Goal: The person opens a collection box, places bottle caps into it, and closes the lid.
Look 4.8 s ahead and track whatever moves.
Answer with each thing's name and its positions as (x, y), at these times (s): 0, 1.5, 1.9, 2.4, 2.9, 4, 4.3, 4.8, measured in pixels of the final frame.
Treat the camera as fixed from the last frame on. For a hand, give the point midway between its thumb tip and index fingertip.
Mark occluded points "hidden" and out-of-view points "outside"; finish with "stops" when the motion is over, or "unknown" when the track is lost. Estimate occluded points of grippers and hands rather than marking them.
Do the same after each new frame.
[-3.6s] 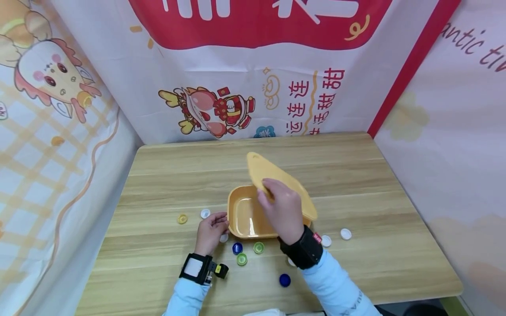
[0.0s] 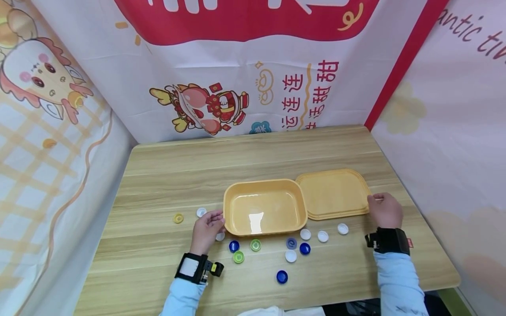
yellow bottle cap: (178, 219) hidden (179, 217) (181, 217) (184, 209) hidden hidden hidden
left hand: (220, 215) (196, 214) (178, 215) (179, 216) (182, 208) (250, 192) (249, 195) (257, 195)
right hand: (367, 196) (295, 213) (291, 216) (293, 216) (295, 215) (302, 215) stops

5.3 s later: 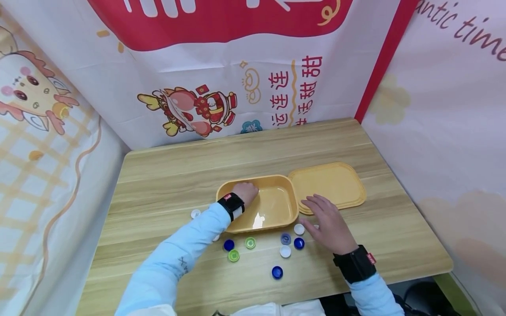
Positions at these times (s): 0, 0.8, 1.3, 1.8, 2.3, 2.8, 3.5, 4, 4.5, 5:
white bottle cap: hidden hidden hidden (195, 212) (195, 213) (204, 195) (255, 185) (270, 187) hidden hidden
left hand: (248, 193) (233, 198) (197, 206) (194, 212) (193, 213) (205, 195) (252, 187) (265, 187) (266, 191) (263, 191)

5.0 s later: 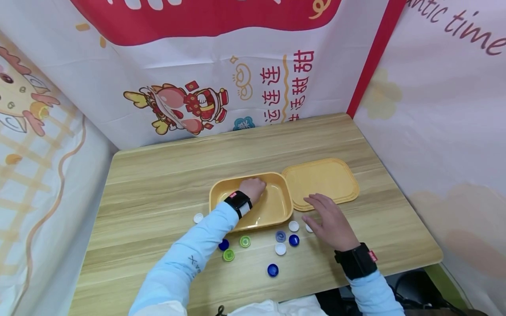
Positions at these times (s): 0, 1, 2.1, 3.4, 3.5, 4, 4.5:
white bottle cap: (308, 227) (308, 227) (308, 226) (303, 209) (300, 205) (268, 194) (233, 194)
left hand: (256, 189) (227, 184) (186, 215) (188, 224) (187, 224) (187, 227) (188, 230)

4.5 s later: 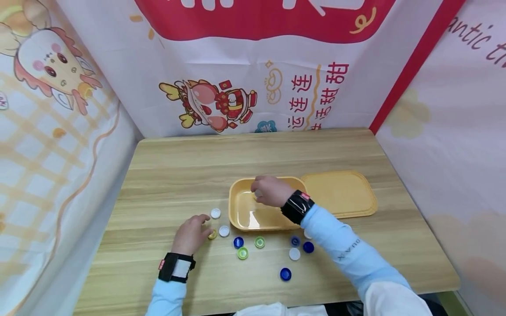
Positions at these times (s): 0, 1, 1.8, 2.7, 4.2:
white bottle cap: (258, 194) hidden hidden (246, 199) (246, 199)
right hand: (252, 197) (238, 200) (239, 199) (267, 189) (324, 223)

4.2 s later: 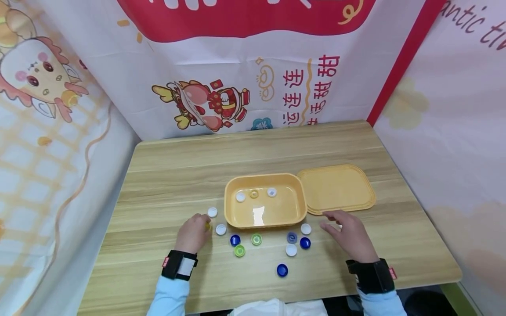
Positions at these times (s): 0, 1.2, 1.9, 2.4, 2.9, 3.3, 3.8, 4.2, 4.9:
yellow bottle cap: (208, 227) (265, 191) hidden hidden hidden hidden (264, 199) stops
left hand: (207, 226) (261, 191) (265, 198) (265, 199) (266, 196) (265, 194) (257, 197) (235, 209) (216, 224)

